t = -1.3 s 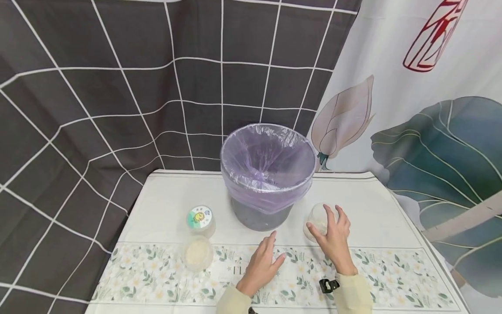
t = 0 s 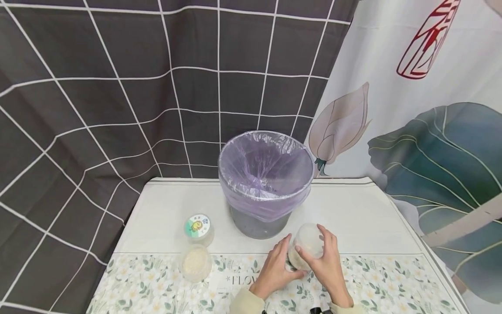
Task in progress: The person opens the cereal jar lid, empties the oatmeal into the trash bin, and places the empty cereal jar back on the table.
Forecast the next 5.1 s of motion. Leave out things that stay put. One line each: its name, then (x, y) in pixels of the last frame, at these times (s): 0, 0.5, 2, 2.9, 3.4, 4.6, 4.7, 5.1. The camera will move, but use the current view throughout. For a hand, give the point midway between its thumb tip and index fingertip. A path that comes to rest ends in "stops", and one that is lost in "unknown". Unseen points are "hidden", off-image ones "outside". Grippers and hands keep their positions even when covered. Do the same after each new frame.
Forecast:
clear plastic oatmeal jar: (304, 249) (293, 256) (274, 254) (269, 254) stops
clear plastic jar lid: (310, 239) (298, 249) (283, 248) (281, 248) (279, 247) (281, 250) stops
left hand: (302, 254) (298, 260) (278, 254) (273, 254) stops
right hand: (312, 238) (297, 250) (284, 240) (280, 240) (279, 240) (280, 246) stops

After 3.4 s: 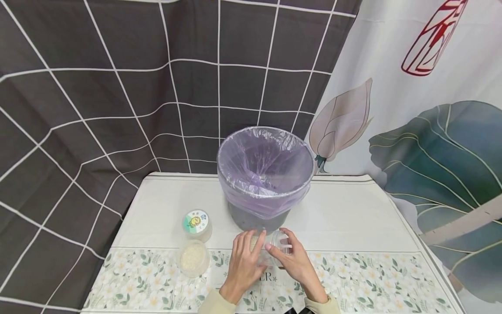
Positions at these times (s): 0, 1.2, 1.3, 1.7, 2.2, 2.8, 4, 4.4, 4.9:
clear plastic oatmeal jar: (266, 250) (265, 251) (265, 251) (265, 252) (263, 253) (261, 255) (258, 259) stops
clear plastic jar lid: (278, 245) (279, 248) (279, 248) (279, 249) (279, 250) (277, 253) (275, 258) (274, 260) (273, 263)
left hand: (269, 249) (271, 251) (271, 251) (270, 252) (270, 253) (269, 255) (265, 260) stops
right hand: (278, 238) (278, 244) (278, 245) (279, 245) (278, 248) (275, 250) (269, 258) (268, 258) (269, 267)

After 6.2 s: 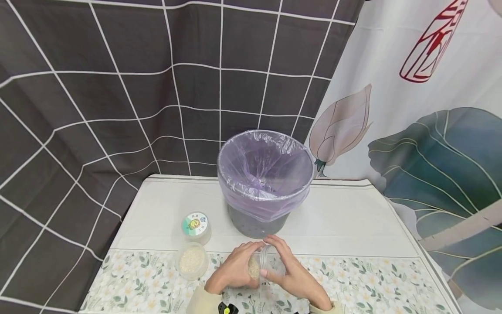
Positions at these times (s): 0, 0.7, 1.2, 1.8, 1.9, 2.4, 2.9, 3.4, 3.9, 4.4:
right hand: (266, 257) (275, 242) (274, 242) (275, 243) (275, 243) (274, 244) (274, 246) (272, 247) (271, 250) (270, 253)

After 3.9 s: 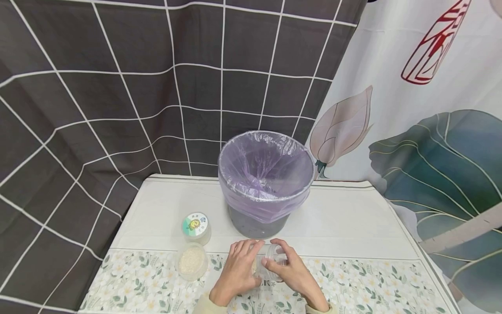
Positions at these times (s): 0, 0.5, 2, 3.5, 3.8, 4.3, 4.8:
clear plastic jar lid: (274, 261) (273, 261) (273, 266) (272, 271) (271, 269) (271, 261) (272, 258)
left hand: (264, 262) (265, 264) (264, 267) (263, 274) (267, 270) (264, 265) (264, 260)
right hand: (271, 251) (270, 254) (265, 264) (268, 270) (267, 266) (273, 254) (275, 250)

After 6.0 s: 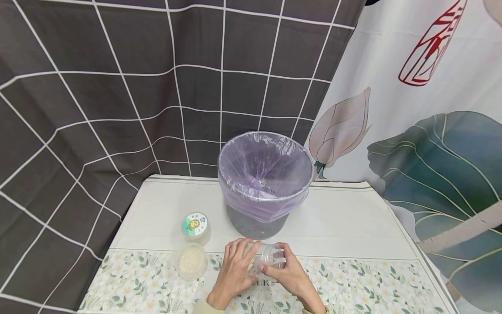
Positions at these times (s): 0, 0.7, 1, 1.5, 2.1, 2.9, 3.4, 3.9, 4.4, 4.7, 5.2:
clear plastic jar lid: (272, 259) (273, 261) (272, 263) (271, 265) (271, 267) (271, 267) (273, 265) (276, 267) (279, 267) (282, 265) (286, 265)
left hand: (262, 262) (262, 262) (261, 264) (260, 265) (261, 267) (260, 266) (258, 265) (254, 262) (251, 260) stops
right hand: (270, 256) (271, 258) (269, 260) (266, 266) (266, 271) (268, 268) (271, 266) (275, 267) (277, 266) (280, 265) (284, 264)

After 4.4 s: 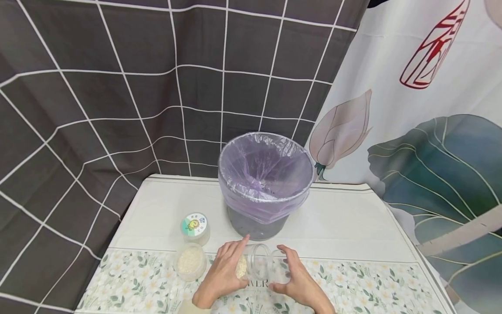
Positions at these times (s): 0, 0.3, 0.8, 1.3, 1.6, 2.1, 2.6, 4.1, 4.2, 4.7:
clear plastic oatmeal jar: (249, 263) (250, 262) (249, 260) (249, 259) (249, 256) (247, 254) (247, 250) (241, 244) stops
clear plastic jar lid: (278, 268) (281, 266) (285, 266) (293, 268) (295, 268) (297, 269) (299, 271) (304, 266) stops
left hand: (250, 260) (250, 263) (249, 263) (248, 261) (248, 258) (247, 255) (247, 253) (241, 246) stops
right hand: (276, 267) (280, 266) (284, 265) (295, 266) (296, 267) (297, 267) (297, 271) (304, 258) (305, 256) (306, 248)

